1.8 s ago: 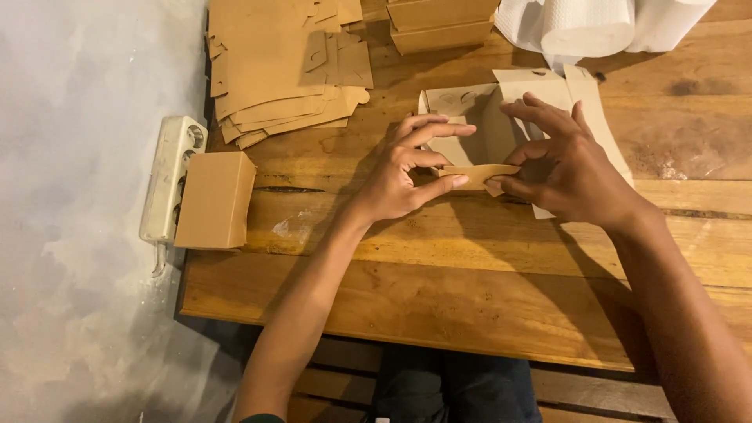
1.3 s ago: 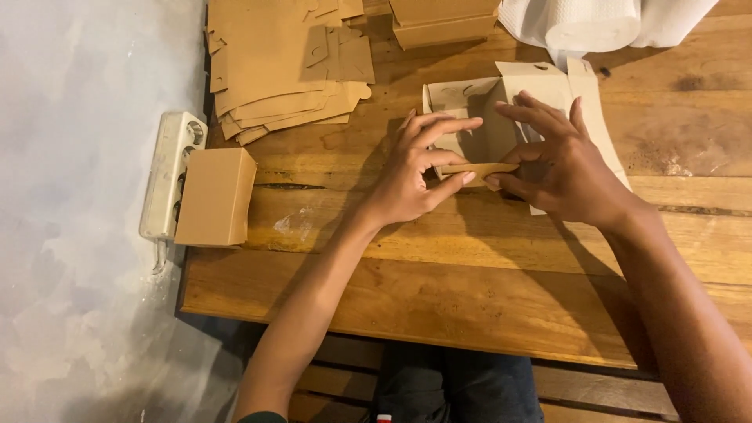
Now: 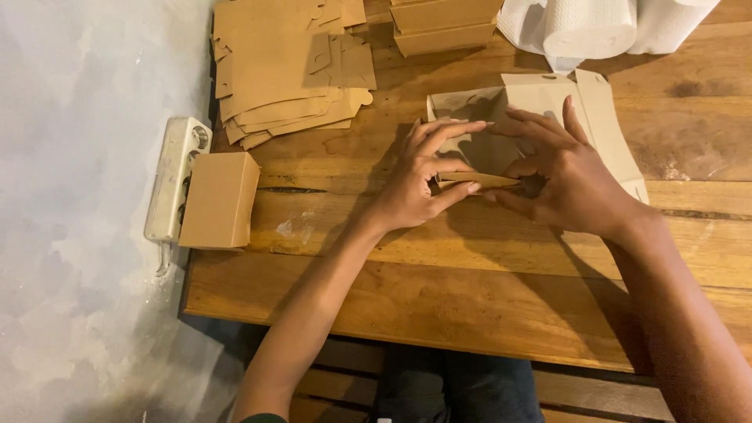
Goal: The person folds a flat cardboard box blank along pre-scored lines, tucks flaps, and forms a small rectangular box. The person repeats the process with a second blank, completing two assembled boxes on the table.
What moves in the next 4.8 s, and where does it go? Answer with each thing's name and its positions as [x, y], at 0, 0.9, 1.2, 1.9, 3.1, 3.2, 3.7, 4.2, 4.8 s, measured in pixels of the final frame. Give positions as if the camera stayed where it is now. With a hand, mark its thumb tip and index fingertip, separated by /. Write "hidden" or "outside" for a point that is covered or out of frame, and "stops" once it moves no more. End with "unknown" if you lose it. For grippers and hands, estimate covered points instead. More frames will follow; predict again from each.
brown cardboard box blank: [523, 139] [526, 143] [522, 142] [530, 158] [492, 144] [480, 137] [450, 153] [456, 142] [446, 169]
left hand: [478, 188]/[474, 183] [481, 194]/[473, 188] [472, 164]/[472, 139] [454, 113]/[450, 111] [439, 122]/[432, 122] [428, 123]/[420, 122] [403, 190]/[392, 180] [407, 185]/[401, 180] [511, 252]/[495, 208]
right hand: [492, 198]/[499, 184] [492, 198]/[496, 192] [495, 211]/[490, 202] [494, 215]/[494, 201] [494, 221]/[484, 198] [512, 189]/[502, 161] [552, 123]/[548, 137] [540, 126]/[546, 111] [554, 144]/[523, 126]

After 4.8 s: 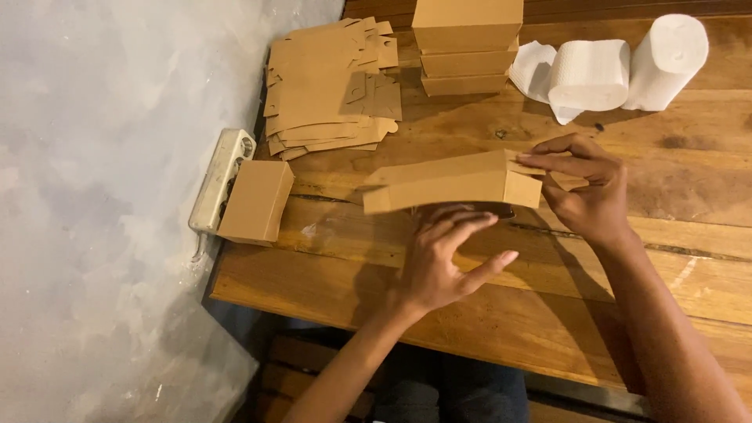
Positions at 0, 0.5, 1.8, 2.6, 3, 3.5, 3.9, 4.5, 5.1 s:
brown cardboard box blank: [456, 188] [454, 165] [445, 172] [445, 169] [446, 167] [460, 164] [458, 152] [506, 159] [531, 153]
left hand: [506, 257]/[495, 223] [496, 190]/[495, 183] [497, 193]/[495, 183] [489, 186]/[490, 178] [493, 188]/[491, 183] [491, 186]/[485, 182] [493, 180]/[481, 177] [443, 162]/[405, 127] [463, 176]/[459, 163]
right hand: [549, 174]/[522, 157] [525, 165]/[523, 156] [513, 175]/[514, 172] [500, 182]/[504, 164] [498, 189]/[504, 176] [488, 193]/[519, 174] [488, 190]/[521, 174] [573, 142]/[581, 124] [485, 190]/[486, 199]

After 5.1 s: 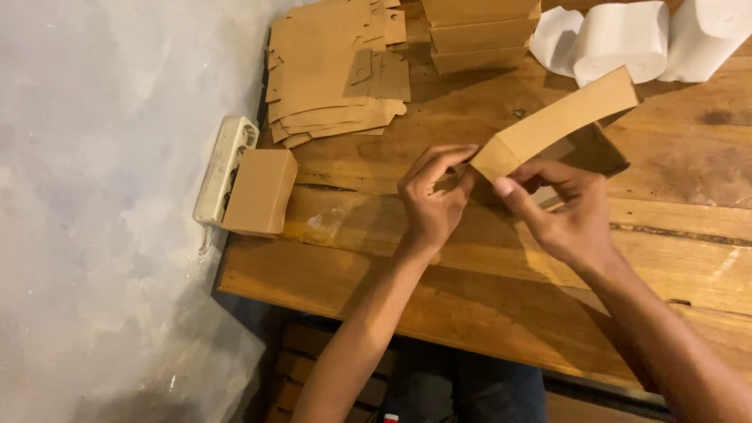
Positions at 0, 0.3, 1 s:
brown cardboard box blank: [555, 136] [566, 125] [578, 134]
left hand: [478, 164]/[473, 149] [490, 165]/[485, 156] [501, 168]/[494, 162]
right hand: [502, 180]/[503, 189] [523, 157]/[537, 156] [516, 169]/[519, 169]

